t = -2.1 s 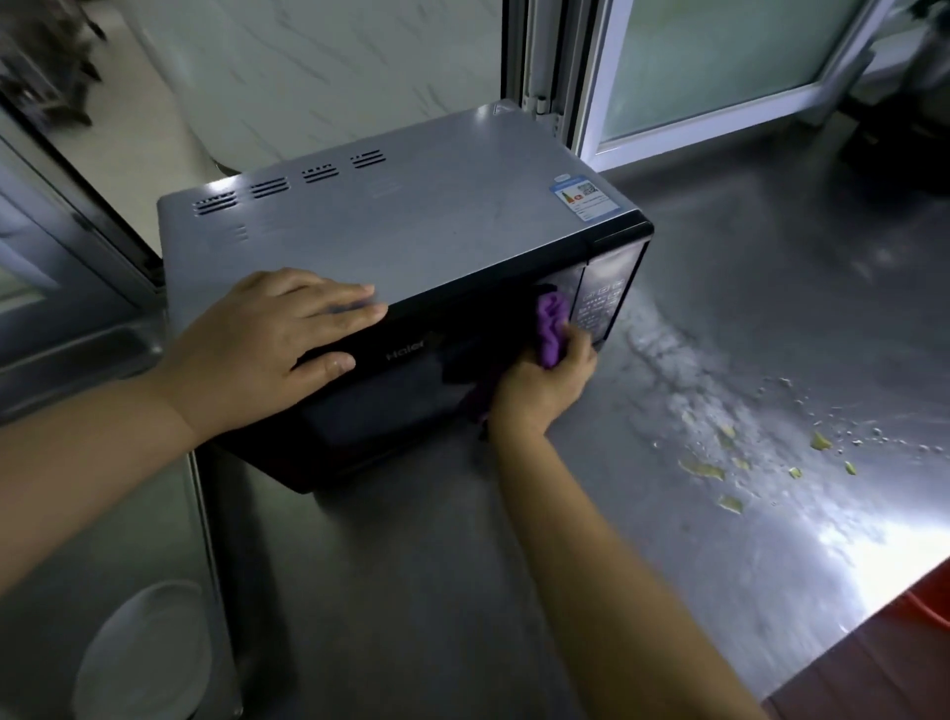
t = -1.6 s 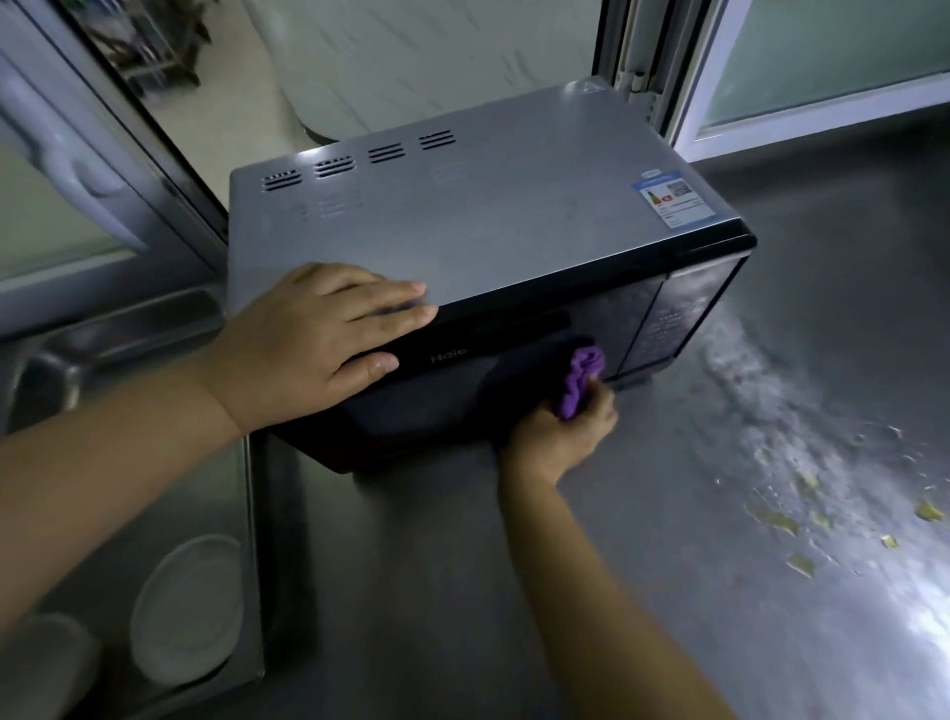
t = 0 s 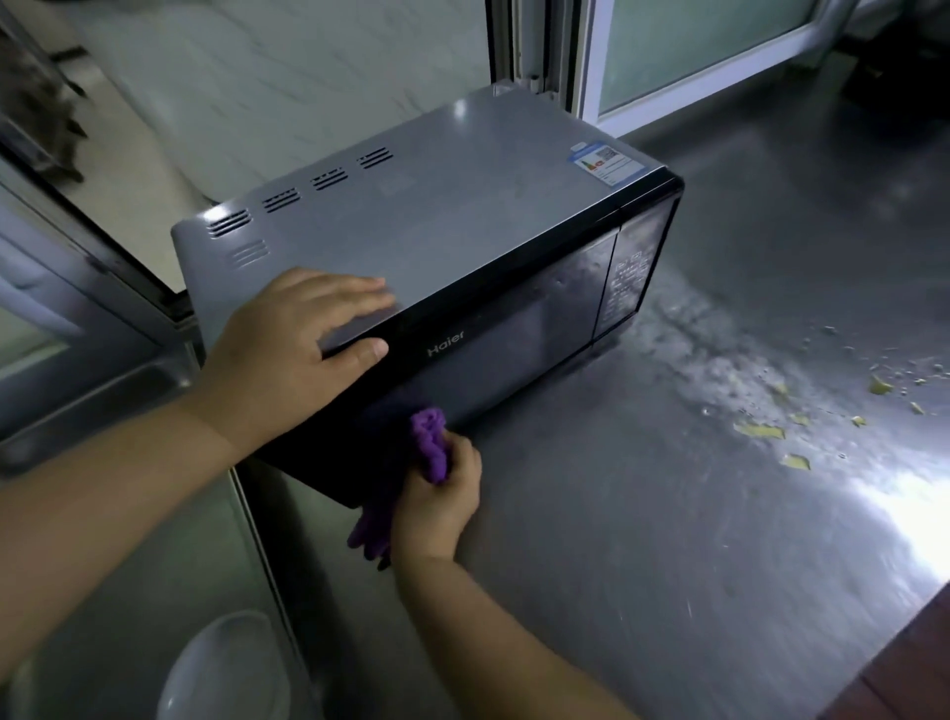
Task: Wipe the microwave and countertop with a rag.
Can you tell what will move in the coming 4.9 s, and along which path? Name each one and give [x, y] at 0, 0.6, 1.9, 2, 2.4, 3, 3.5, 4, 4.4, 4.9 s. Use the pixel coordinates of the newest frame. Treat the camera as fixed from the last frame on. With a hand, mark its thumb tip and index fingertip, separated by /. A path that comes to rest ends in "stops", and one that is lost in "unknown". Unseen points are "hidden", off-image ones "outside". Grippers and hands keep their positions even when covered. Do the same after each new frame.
purple rag: [425, 450] [455, 388] [273, 481] [276, 486] [395, 485] [364, 514] [564, 383] [591, 353] [400, 567] [459, 508]
left hand: [387, 337]/[390, 295] [384, 341]/[387, 302] [353, 321]/[377, 312] [354, 323]/[377, 314] [356, 328]/[377, 313] [392, 370]/[406, 310] [403, 362]/[410, 307] [403, 353]/[406, 308] [395, 363]/[404, 310] [390, 361]/[402, 306]
right hand: [418, 456]/[421, 435] [454, 410]/[460, 382] [284, 470]/[289, 446] [288, 479]/[291, 454] [394, 488]/[396, 469] [377, 508]/[377, 496] [588, 374]/[595, 366] [569, 367]/[599, 346] [406, 525]/[409, 475] [396, 538]/[376, 508]

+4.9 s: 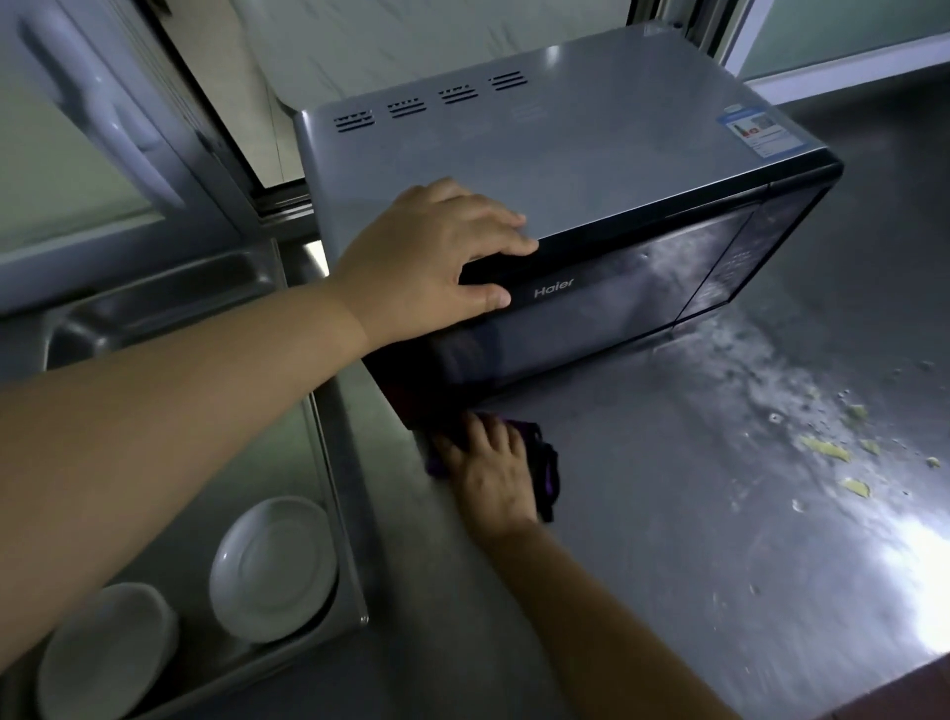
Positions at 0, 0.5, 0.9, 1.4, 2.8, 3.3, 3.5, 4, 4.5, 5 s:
purple rag: [512, 453] [688, 377] [768, 359] [491, 472] [501, 630] [678, 544] [773, 543] [520, 718] outside [472, 478]
left hand: [508, 292]/[530, 239] [514, 283]/[529, 239] [515, 278]/[527, 233] [490, 292]/[495, 258] [404, 691]/[430, 655] [481, 701]/[488, 686] [479, 709]/[487, 692] outside [459, 691]/[469, 665] [492, 692]/[495, 657]
right hand: [448, 465]/[433, 434] [640, 388]/[625, 356] [706, 358]/[708, 324] [465, 503]/[470, 440] [468, 713]/[451, 635] [668, 595]/[653, 535] [752, 578]/[751, 522] outside outside [489, 501]/[446, 487]

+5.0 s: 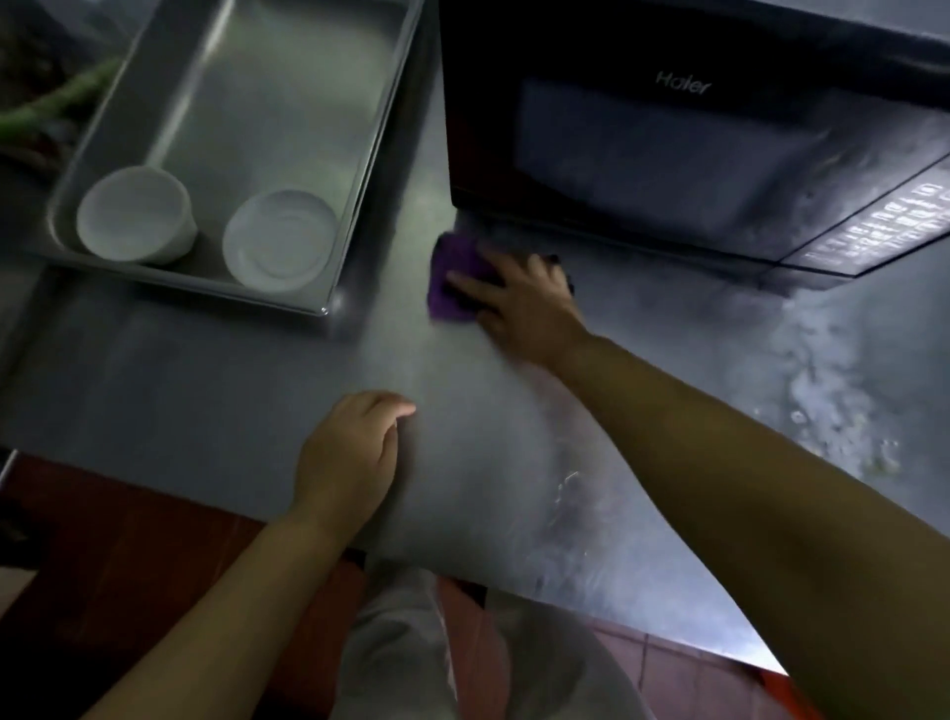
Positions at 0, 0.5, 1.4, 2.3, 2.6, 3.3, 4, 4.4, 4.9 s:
purple rag: [478, 278] [489, 463] [631, 311] [706, 340] [729, 311] [801, 505] [829, 424] [838, 612] [888, 391]
left hand: [385, 421]/[404, 408] [412, 455]/[423, 437] [522, 435]/[540, 422] [620, 381]/[645, 381] [633, 394]/[657, 388] [780, 445]/[788, 431] [792, 511]/[788, 493] [851, 525]/[837, 512] [830, 500]/[845, 489]
right hand: [480, 306]/[452, 269] [490, 520]/[459, 483] [622, 351]/[604, 309] [728, 383]/[689, 341] [725, 344]/[705, 301] [813, 555]/[783, 516] [822, 468]/[797, 426] [842, 690]/[819, 630] [888, 423]/[863, 382]

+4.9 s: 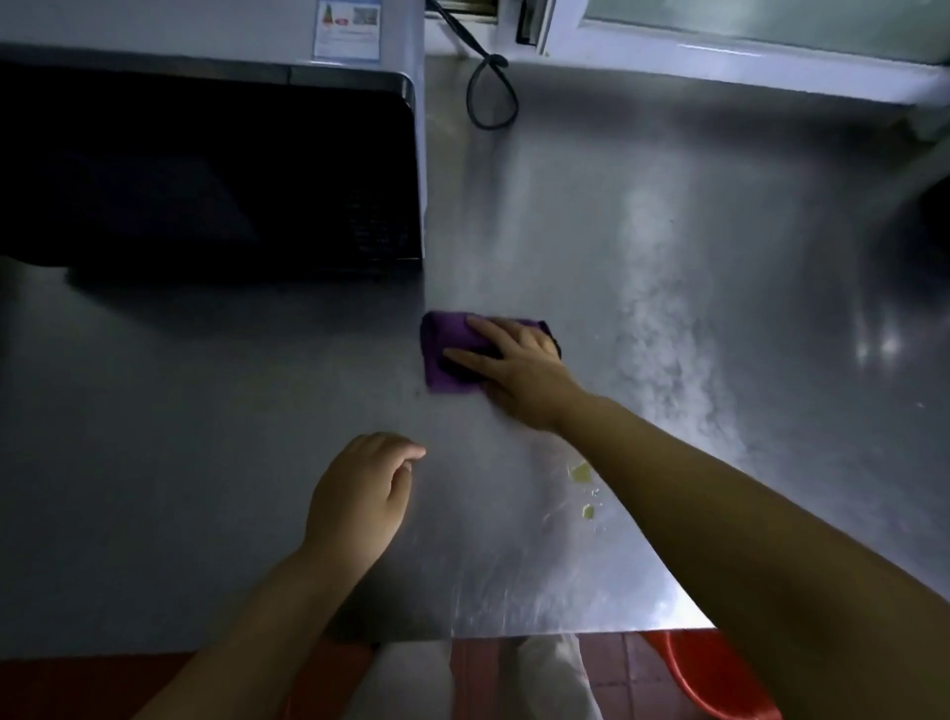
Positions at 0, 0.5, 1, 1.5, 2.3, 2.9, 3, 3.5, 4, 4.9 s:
purple rag: [472, 350] [495, 287] [542, 543] [560, 285] [620, 486] [665, 434] [665, 384] [700, 509] [677, 483] [492, 153]
left hand: [402, 467]/[420, 453] [432, 447]/[444, 431] [485, 423]/[493, 414] [516, 422]/[524, 409] [566, 449]/[573, 440] [583, 489]/[601, 483] [580, 493]/[598, 487] [595, 512]/[602, 505] [559, 459]/[571, 454] [530, 270]/[495, 221]
right hand: [480, 378]/[448, 347] [498, 322]/[469, 286] [570, 613]/[521, 568] [570, 309]/[537, 284] [619, 533]/[590, 495] [680, 464]/[646, 433] [676, 418]/[646, 381] [712, 564]/[682, 508] [680, 520]/[647, 478] [486, 181]/[478, 138]

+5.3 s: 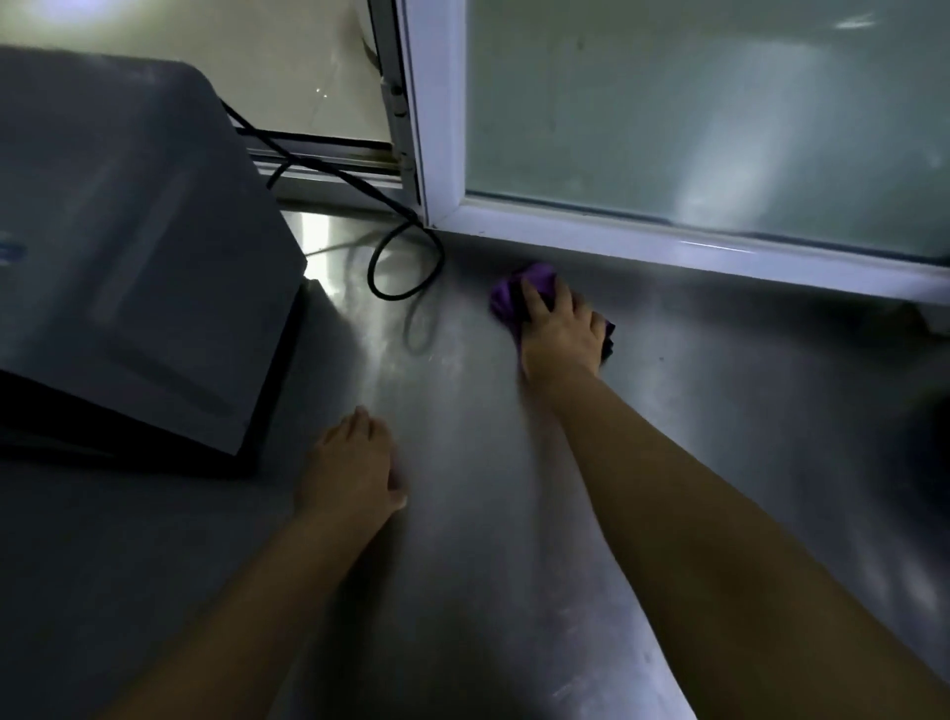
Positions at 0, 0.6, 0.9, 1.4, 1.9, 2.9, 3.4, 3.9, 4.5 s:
purple rag: [537, 304] [565, 391] [387, 386] [479, 450] [737, 516] [239, 580] [584, 587] outside [129, 677]
left hand: [408, 486]/[380, 410] [389, 492]/[367, 418] [263, 544]/[263, 475] [359, 597]/[367, 523] [483, 647]/[491, 579] [143, 652]/[150, 569] outside/[399, 661] outside outside
right hand: [529, 323]/[528, 280] [546, 407]/[566, 357] [361, 407]/[370, 355] [460, 474]/[467, 424] [726, 541]/[740, 488] [214, 636]/[209, 566] [568, 635]/[573, 567] outside/[694, 709] outside/[98, 657]

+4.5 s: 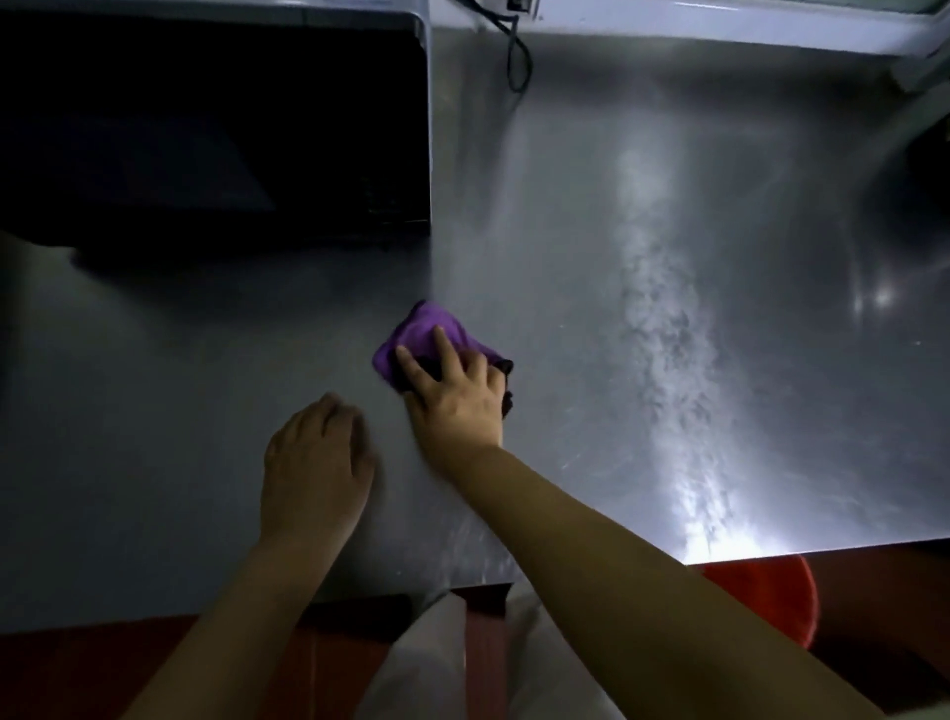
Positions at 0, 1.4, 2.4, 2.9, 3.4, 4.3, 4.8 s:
purple rag: [432, 352] [705, 451] [671, 467] [791, 504] [447, 529] [540, 475] [794, 352]
left hand: [365, 451]/[344, 409] [509, 501]/[493, 451] [508, 540]/[491, 489] [515, 545]/[496, 490] [319, 535]/[303, 489] [464, 459]/[484, 433] [702, 313]/[698, 309]
right hand: [407, 390]/[402, 345] [672, 485]/[690, 442] [675, 521]/[665, 467] [762, 548]/[774, 495] [438, 584]/[418, 525] [594, 457]/[595, 452] [878, 348]/[912, 349]

